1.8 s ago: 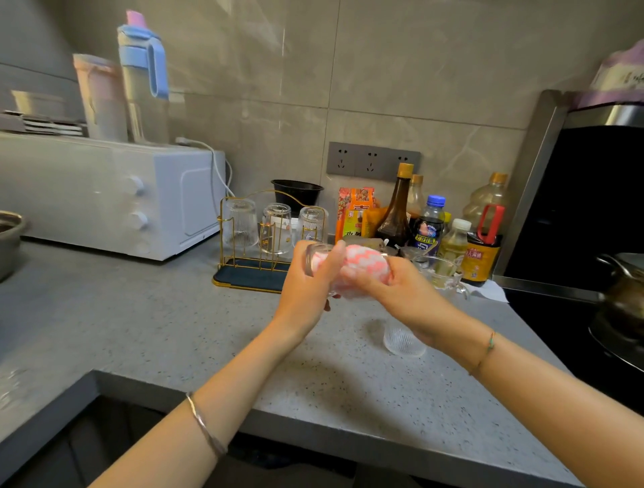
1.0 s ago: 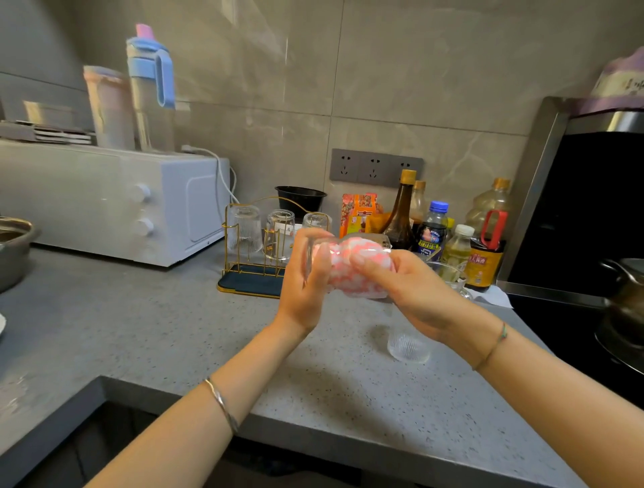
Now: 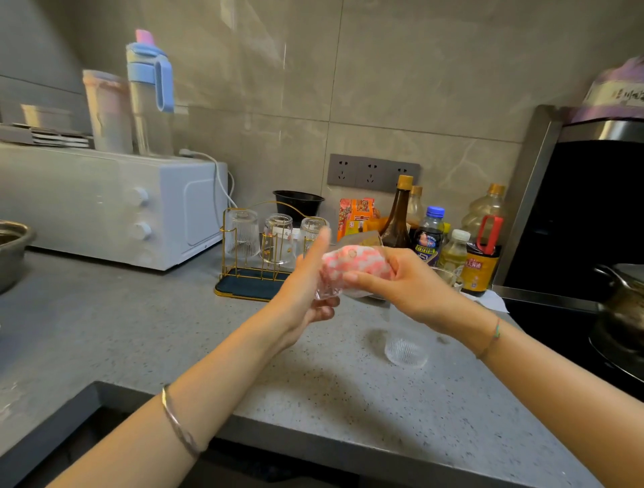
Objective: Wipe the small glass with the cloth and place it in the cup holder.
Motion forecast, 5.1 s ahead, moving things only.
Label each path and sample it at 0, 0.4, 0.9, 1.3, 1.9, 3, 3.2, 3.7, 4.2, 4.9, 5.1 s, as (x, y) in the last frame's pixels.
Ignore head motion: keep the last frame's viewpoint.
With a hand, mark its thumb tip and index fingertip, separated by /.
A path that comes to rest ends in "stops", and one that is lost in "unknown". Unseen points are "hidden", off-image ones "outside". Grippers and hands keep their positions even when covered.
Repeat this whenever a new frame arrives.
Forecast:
small clear gourd-shaped glass: (348, 268) (347, 271) (346, 265) (350, 266) (345, 274) (344, 268) (344, 267) (338, 276) (336, 276) (324, 276) (313, 270)
pink and white striped cloth: (357, 267) (357, 273) (357, 268) (359, 268) (353, 274) (375, 262) (377, 247) (365, 245) (352, 248) (355, 257) (326, 267)
left hand: (329, 230)/(345, 260) (348, 259)/(334, 238) (342, 244)/(333, 237) (324, 229)/(341, 258) (317, 230)/(341, 265) (344, 253)/(336, 253) (340, 257)/(332, 253) (319, 242)/(347, 261) (336, 259)/(350, 262) (313, 257)/(327, 266) (304, 254)/(331, 262)
right hand: (346, 274)/(340, 258) (355, 264)/(339, 263) (360, 260)/(341, 262) (356, 273)/(343, 257) (347, 287)/(336, 271) (373, 261)/(358, 250) (384, 238)/(372, 237) (352, 256)/(353, 245) (347, 254)/(339, 231) (353, 271)/(353, 249) (327, 285)/(325, 262)

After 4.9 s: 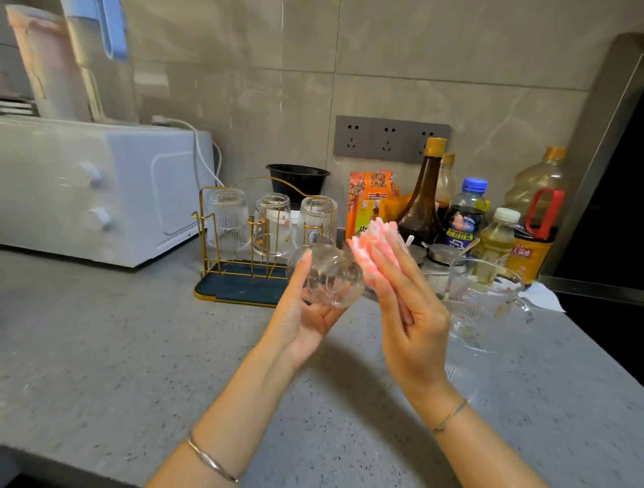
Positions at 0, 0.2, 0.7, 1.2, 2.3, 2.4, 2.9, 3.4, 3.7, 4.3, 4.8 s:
small clear gourd-shaped glass: (331, 277) (315, 270) (310, 270) (313, 272) (344, 280) (352, 288) (351, 296) (356, 308) (371, 293) (357, 272) (383, 243)
pink and white striped cloth: (376, 254) (333, 271) (330, 285) (337, 284) (405, 263) (412, 253) (383, 259) (389, 287) (407, 279) (403, 248) (428, 229)
left hand: (315, 253)/(335, 261) (302, 248)/(340, 258) (303, 250)/(348, 265) (308, 252)/(346, 265) (347, 288)/(365, 274) (359, 292)/(373, 272) (359, 293)/(372, 286) (360, 295)/(381, 289) (395, 290)/(395, 283) (397, 336)/(388, 278) (450, 315)/(394, 201)
right hand: (374, 275)/(374, 242) (336, 298)/(331, 264) (335, 290)/(328, 253) (346, 284)/(338, 247) (421, 225)/(397, 213) (422, 220)/(397, 207) (408, 219)/(356, 231) (367, 251)/(369, 276) (393, 230)/(388, 277) (390, 183)/(384, 260) (433, 150)/(412, 230)

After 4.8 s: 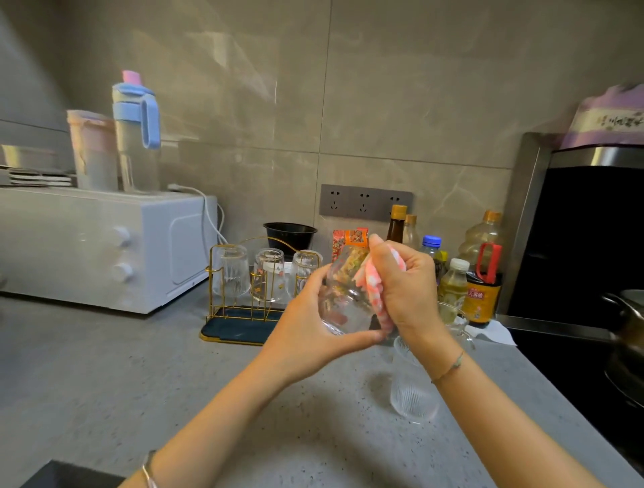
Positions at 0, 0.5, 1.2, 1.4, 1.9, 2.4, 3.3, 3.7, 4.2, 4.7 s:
small clear gourd-shaped glass: (348, 291) (336, 285) (321, 286) (337, 295) (321, 285) (334, 295) (319, 274) (292, 298) (245, 338) (246, 348)
pink and white striped cloth: (376, 282) (370, 271) (356, 279) (367, 284) (354, 277) (363, 271) (356, 256) (349, 280) (300, 393) (296, 394)
left hand: (388, 334)/(355, 264) (326, 276)/(368, 283) (305, 266)/(358, 294) (328, 271)/(345, 281) (303, 267)/(358, 287) (343, 289)/(346, 292) (303, 267)/(351, 283) (289, 291)/(299, 293) (246, 329)/(224, 320) (253, 321)/(228, 299)
right hand: (376, 234)/(367, 283) (370, 221)/(359, 275) (357, 227)/(344, 279) (367, 233)/(354, 279) (358, 222)/(351, 278) (367, 224)/(353, 270) (369, 199)/(350, 244) (357, 232)/(340, 262) (284, 353)/(286, 374) (255, 335)/(256, 289)

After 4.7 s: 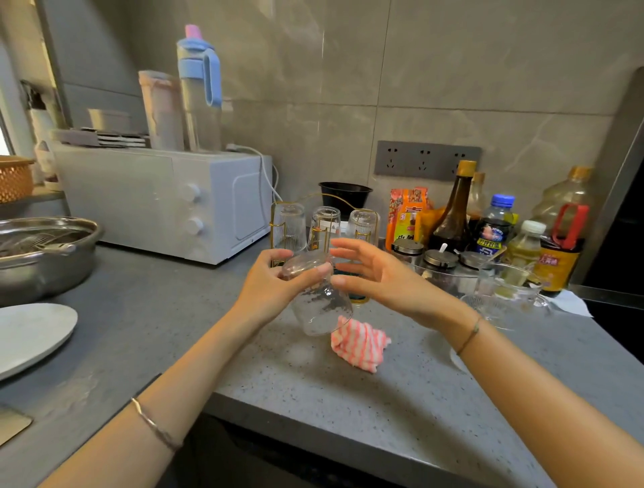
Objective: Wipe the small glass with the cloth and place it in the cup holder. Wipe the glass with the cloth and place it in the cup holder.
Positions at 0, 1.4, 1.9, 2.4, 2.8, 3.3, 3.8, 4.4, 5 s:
small clear gourd-shaped glass: (316, 295) (315, 206) (319, 241) (318, 249) stops
ribbed clear glass: (483, 334) (483, 334) (483, 334) (483, 334) (483, 334) (483, 334) (483, 334) (484, 338) (432, 303)
left hand: (325, 269)/(297, 249) (280, 188)/(301, 179) (288, 221)/(304, 216) (289, 232)/(302, 224) (291, 236)/(293, 225) (377, 246)/(375, 236) (476, 318)/(450, 298) (517, 345)/(468, 306) (448, 298)/(416, 270)
right hand: (330, 281)/(326, 239) (309, 201)/(331, 171) (308, 238)/(330, 208) (308, 247)/(327, 220) (315, 244)/(335, 216) (399, 241)/(413, 205) (491, 323)/(498, 283) (508, 339)/(500, 311) (468, 310)/(455, 273)

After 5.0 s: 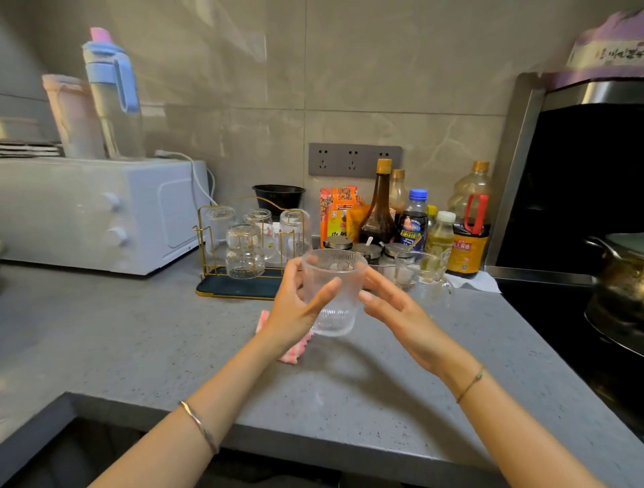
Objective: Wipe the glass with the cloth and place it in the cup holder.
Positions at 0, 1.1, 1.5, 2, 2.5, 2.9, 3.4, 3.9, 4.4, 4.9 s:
pink and white striped cloth: (287, 342) (287, 342) (278, 339) (333, 326) (367, 334) (359, 305) (351, 310) (351, 301) (353, 386) (354, 370)
ribbed clear glass: (332, 292) (224, 329) (227, 329) (222, 330) stops
left hand: (341, 285)/(322, 263) (235, 325)/(209, 300) (245, 329)/(207, 294) (324, 326)/(326, 320) (357, 291)/(363, 295) (344, 270)/(352, 267) (340, 264)/(336, 256) (344, 267)/(350, 253) (342, 374)/(342, 367) (339, 345)/(337, 326)
right hand: (360, 295)/(354, 262) (285, 354)/(286, 342) (289, 351)/(294, 350) (329, 271)/(328, 277) (360, 257)/(357, 272) (365, 275)/(362, 258) (373, 267)/(371, 269) (369, 278)/(370, 271) (370, 380)/(371, 369) (361, 355)/(366, 343)

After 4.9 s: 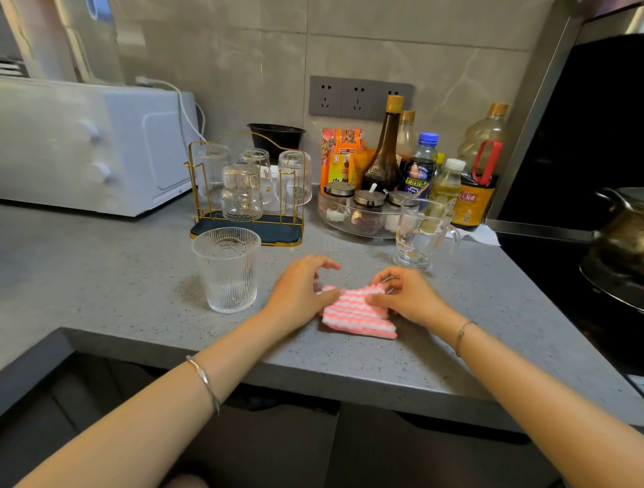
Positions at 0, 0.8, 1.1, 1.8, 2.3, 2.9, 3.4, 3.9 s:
pink and white striped cloth: (357, 312) (356, 277) (329, 254) (318, 253) (375, 199) (340, 208) (337, 209) (352, 202)
ribbed clear glass: (228, 270) (228, 270) (228, 270) (232, 268) (309, 180) (321, 200) (326, 203) (334, 215)
left hand: (344, 288)/(342, 270) (348, 242)/(348, 234) (304, 200)/(297, 188) (258, 281)/(226, 251) (320, 170)/(327, 178) (310, 187)/(344, 203) (307, 187)/(347, 198) (329, 194)/(350, 192)
right hand: (365, 298)/(371, 287) (361, 256)/(350, 254) (330, 242)/(316, 235) (321, 239)/(312, 236) (382, 188)/(378, 181) (331, 222)/(332, 191) (335, 222)/(335, 188) (351, 206)/(357, 171)

